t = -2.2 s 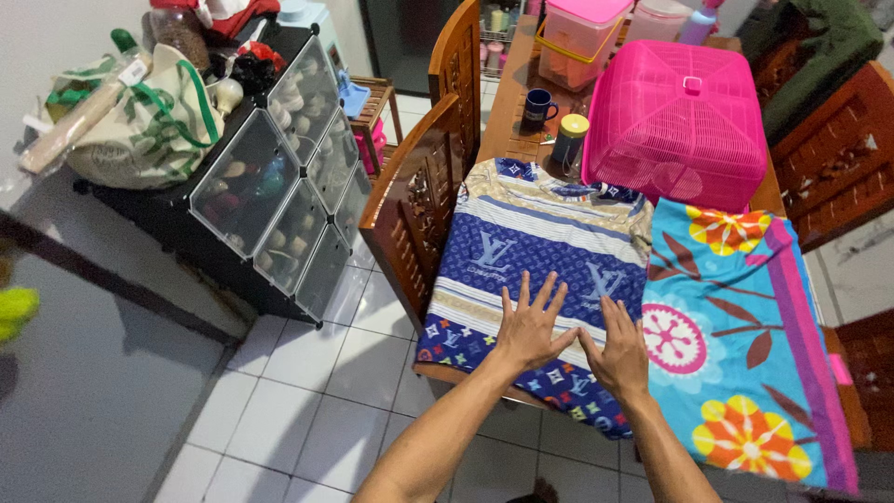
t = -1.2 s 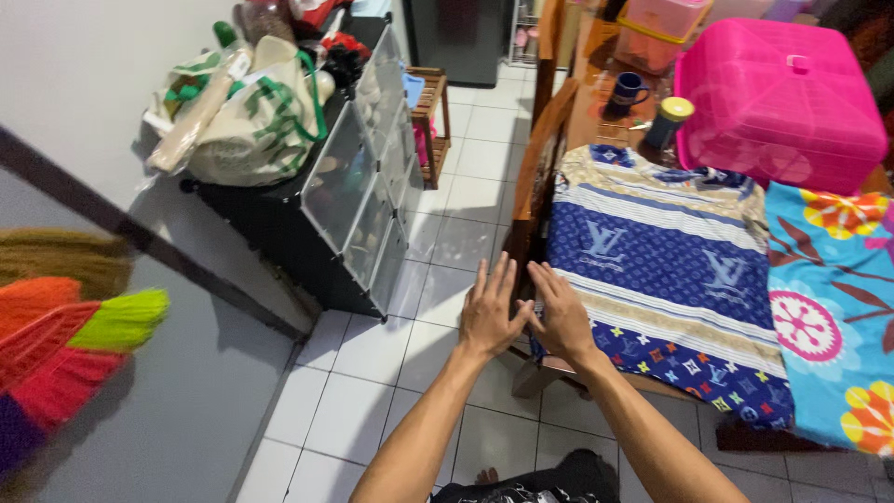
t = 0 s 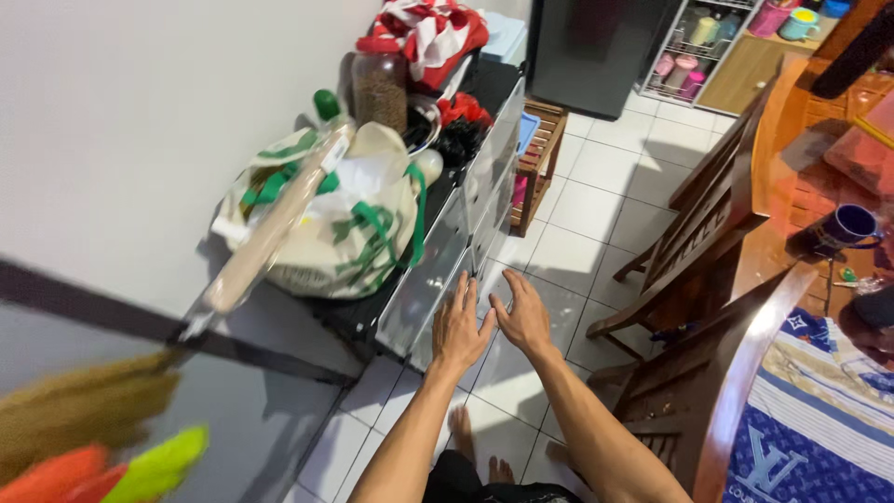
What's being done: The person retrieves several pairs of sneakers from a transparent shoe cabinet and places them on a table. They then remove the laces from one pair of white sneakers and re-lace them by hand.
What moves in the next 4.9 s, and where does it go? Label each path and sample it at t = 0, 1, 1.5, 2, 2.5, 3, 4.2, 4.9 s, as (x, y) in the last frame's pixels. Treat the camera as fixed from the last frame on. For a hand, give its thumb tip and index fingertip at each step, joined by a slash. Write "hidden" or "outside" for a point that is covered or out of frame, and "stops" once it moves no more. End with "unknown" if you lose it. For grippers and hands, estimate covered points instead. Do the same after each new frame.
translucent cabinet door: (496, 151) (496, 151) (520, 139) (562, 145) (600, 136) stops
white sneaker: hidden hidden (464, 175) (464, 175) (464, 175) (463, 189) (669, 244) outside
white sneaker: hidden hidden (475, 155) (475, 155) (475, 155) (474, 166) (747, 259) outside
left hand: (493, 313)/(472, 278) (533, 208)/(499, 179) (550, 186)/(519, 169) (553, 170)/(525, 171) (485, 192)/(455, 184) (483, 196)/(474, 193) (656, 342)/(644, 327) outside
right hand: (491, 297)/(507, 271) (557, 185)/(561, 180) (550, 133)/(551, 131) (570, 120)/(575, 107) (496, 164)/(488, 144) (478, 175)/(479, 162) (695, 336)/(736, 349) outside

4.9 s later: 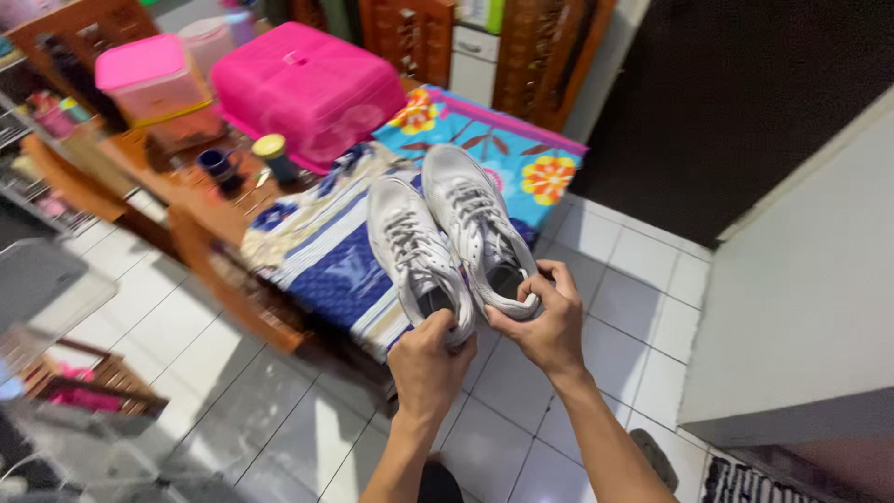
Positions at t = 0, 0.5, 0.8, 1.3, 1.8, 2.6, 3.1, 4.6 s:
white sneaker: (418, 257) (539, 153) (554, 115) (520, 75) (462, 65) (437, 72) stops
white sneaker: (479, 229) (573, 149) (579, 120) (532, 81) (472, 76) (457, 76) (455, 71) (455, 67)
left hand: (475, 336)/(451, 331) (572, 210)/(560, 204) (585, 163)/(575, 155) (555, 106)/(544, 101) (498, 92)/(487, 87) (471, 99)/(461, 93) stops
right hand: (489, 312)/(522, 300) (581, 199)/(603, 192) (600, 159)/(610, 150) (558, 101)/(561, 91) (497, 91)/(498, 82) (483, 93)/(483, 86) (480, 88)/(481, 80) (486, 86)/(478, 68)

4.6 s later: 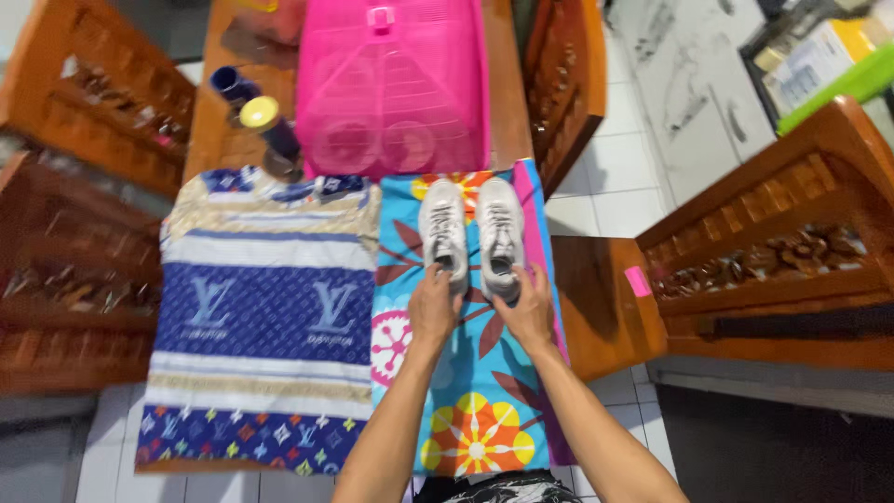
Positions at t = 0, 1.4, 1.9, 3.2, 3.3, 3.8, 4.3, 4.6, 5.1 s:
silver and navy sneaker: hidden hidden hidden hidden hidden hidden (33, 220) (18, 219) (1, 213)
left hand: (459, 300)/(449, 274) outside outside (21, 219)/outside (32, 217)/outside (44, 224)/(38, 234) (37, 220)/(32, 227) (24, 217)/(19, 225) (8, 210)/(5, 218)
right hand: (496, 299)/(515, 268) outside outside (30, 201)/(38, 194) (28, 200)/(33, 191) (9, 198)/outside (20, 204)/(10, 188) (30, 208)/(31, 198) (38, 205)/(39, 193)

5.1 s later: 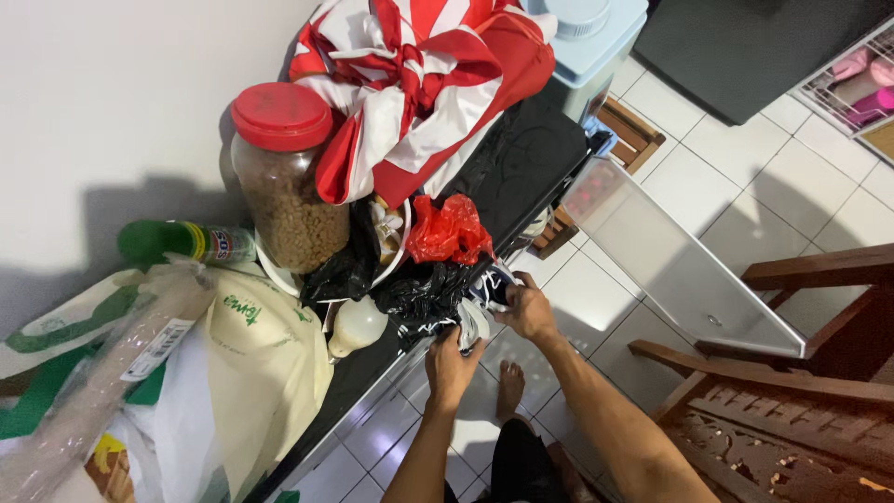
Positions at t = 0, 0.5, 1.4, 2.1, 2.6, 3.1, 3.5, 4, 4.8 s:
silver and navy sneaker: (469, 324) (472, 351) outside outside outside outside outside outside outside
silver and navy sneaker: (493, 286) (505, 303) outside outside outside outside outside outside outside
left hand: (483, 340)/(466, 331) (503, 411)/(494, 399) outside outside outside outside outside outside outside
right hand: (498, 317)/(512, 305) (519, 350)/(537, 346) outside outside outside outside outside outside outside

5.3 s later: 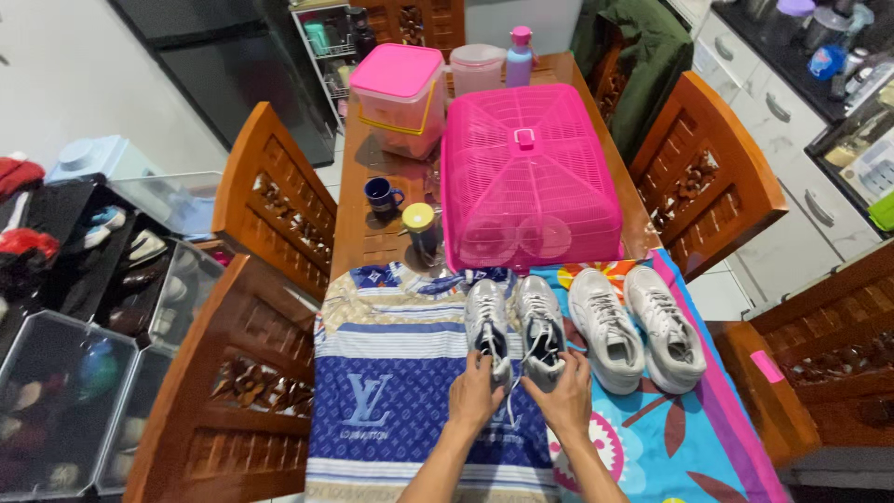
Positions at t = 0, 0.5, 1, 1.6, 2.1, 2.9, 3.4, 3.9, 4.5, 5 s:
silver and navy sneaker: (487, 328) (519, 315) stops
silver and navy sneaker: (539, 328) (570, 312) stops
cream sneaker with navy stripes: (145, 247) (145, 247) (145, 247) (145, 247) (145, 247) (155, 246) (163, 258) (170, 271) (187, 292) (189, 303)
left hand: (501, 389)/(488, 361) outside outside (105, 385)/(96, 378) (144, 300)/(138, 295) (168, 283)/(158, 282) (177, 285)/(175, 294) (206, 297)/(207, 298) (198, 304)/(195, 308) (193, 318)/(192, 322)
right hand: (525, 379)/(560, 354) outside outside (129, 371)/(142, 371) (168, 292)/(178, 292) (168, 263)/(155, 239) (185, 269)/(193, 260) (184, 275)/(189, 271) (193, 272)/(190, 265) (205, 288)/(201, 288)

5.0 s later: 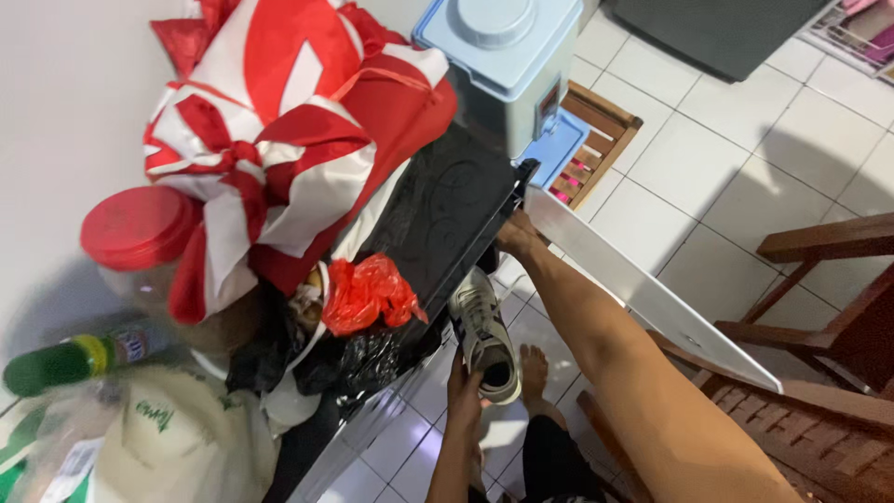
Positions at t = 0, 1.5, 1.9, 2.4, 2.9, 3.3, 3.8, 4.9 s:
cream sneaker with navy stripes: (483, 335) outside outside outside outside outside outside outside
left hand: (480, 367)/(465, 339) outside outside outside outside outside outside outside
right hand: (489, 231)/(481, 221) outside outside outside outside outside outside outside

